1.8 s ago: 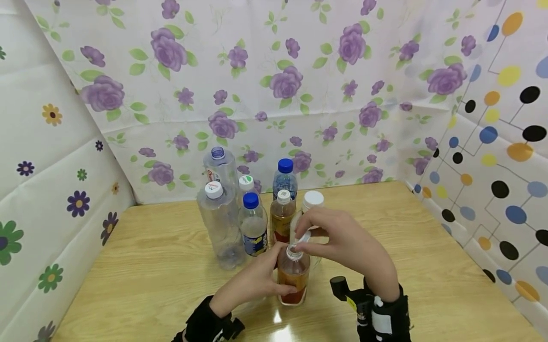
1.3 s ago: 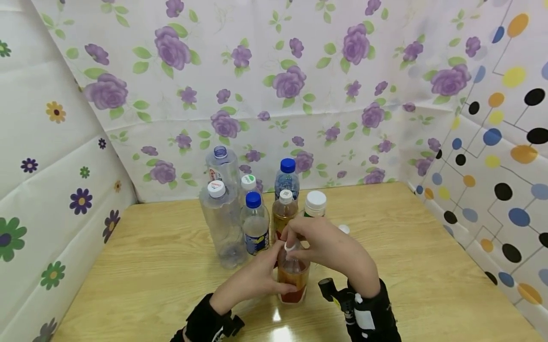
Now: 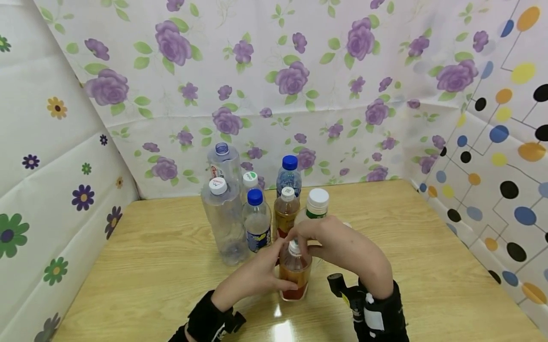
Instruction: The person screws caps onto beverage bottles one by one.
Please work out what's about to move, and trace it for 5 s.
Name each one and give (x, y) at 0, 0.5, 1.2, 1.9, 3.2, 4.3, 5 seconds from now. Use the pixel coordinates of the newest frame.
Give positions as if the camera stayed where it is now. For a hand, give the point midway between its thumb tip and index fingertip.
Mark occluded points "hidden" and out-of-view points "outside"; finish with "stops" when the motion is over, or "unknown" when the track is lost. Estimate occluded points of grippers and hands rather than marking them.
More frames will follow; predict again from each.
right hand: (297, 253) (288, 249) stops

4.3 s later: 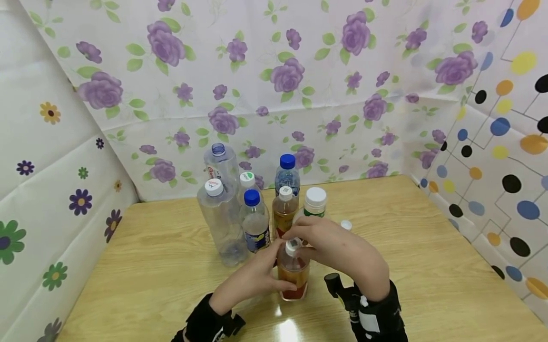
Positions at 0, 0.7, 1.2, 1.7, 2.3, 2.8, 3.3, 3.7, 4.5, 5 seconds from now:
amber tea bottle with orange-red label: (293, 272) (293, 272) (293, 272) (293, 273) (293, 273) (294, 274) (294, 275) (293, 275) (293, 269) (292, 260)
small white tea bottle cap: (293, 246) (293, 248) (292, 246) (292, 248) (292, 250) (293, 251) (293, 252) (292, 253) (294, 242) (292, 233)
right hand: (286, 248) (289, 247) (287, 245) (285, 245) (287, 250) (291, 246) (289, 250) (287, 249) (313, 240) (347, 214)

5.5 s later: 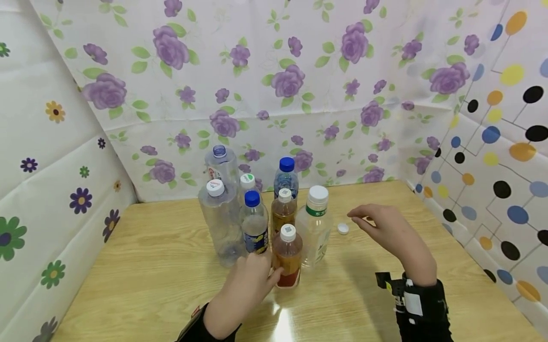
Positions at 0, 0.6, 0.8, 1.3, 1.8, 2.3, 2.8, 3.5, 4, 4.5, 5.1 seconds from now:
large clear Ganten bottle: (222, 172) (222, 172) (222, 172) (222, 172) (222, 172) (222, 171) (223, 171) (219, 172) (212, 173) (179, 170) (146, 164)
left hand: (272, 268) (201, 207) (173, 190) (197, 194) (214, 196) (223, 189) (220, 191) (217, 191) (210, 189) (184, 179) (148, 176)
right hand: (345, 217) (337, 222) (335, 223) (335, 222) (338, 222) (337, 223) stops

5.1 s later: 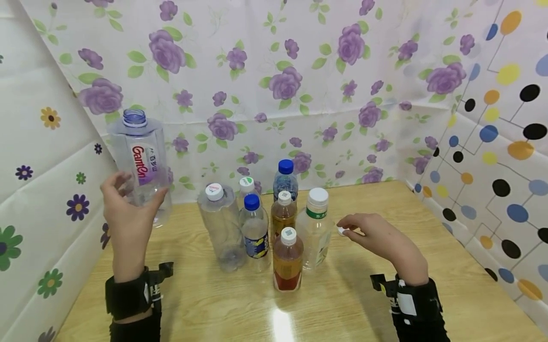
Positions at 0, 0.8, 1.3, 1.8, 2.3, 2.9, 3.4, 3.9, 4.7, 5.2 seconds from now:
large clear Ganten bottle: (143, 169) (132, 178) (212, 232) (257, 271) (258, 268) (253, 271) (251, 266) stops
left hand: (146, 180) (151, 196) (221, 242) (259, 265) (259, 267) (252, 262) (249, 255) stops

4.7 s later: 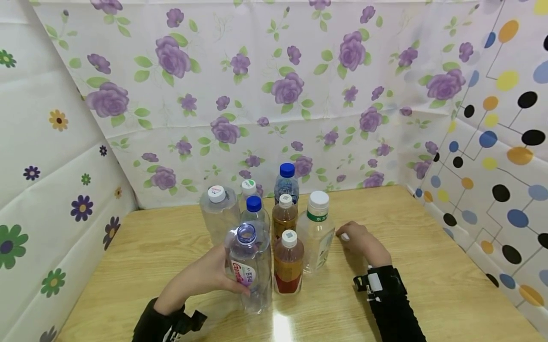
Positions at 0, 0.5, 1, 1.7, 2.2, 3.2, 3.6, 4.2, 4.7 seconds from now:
white Ganten bottle cap: (344, 237) (347, 235) (347, 220) (349, 201) (332, 213) (246, 232) (246, 233) stops
right hand: (334, 237) (337, 236) (336, 218) (340, 199) (325, 212) (245, 236) stops

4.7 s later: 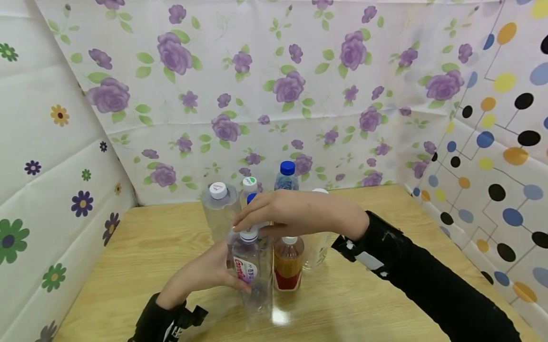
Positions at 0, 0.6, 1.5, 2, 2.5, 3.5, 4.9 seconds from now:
large clear Ganten bottle: (252, 267) (251, 267) (252, 268) (251, 269) (252, 269) (253, 269) (236, 275)
white Ganten bottle cap: (248, 233) (248, 230) (247, 234) (244, 233) (248, 234) (247, 235) (232, 239)
left hand: (251, 251) (250, 252) (251, 253) (251, 256) (252, 253) (253, 256) (234, 269)
right hand: (247, 233) (242, 233) (243, 234) (247, 236) (245, 235) (245, 237) (295, 249)

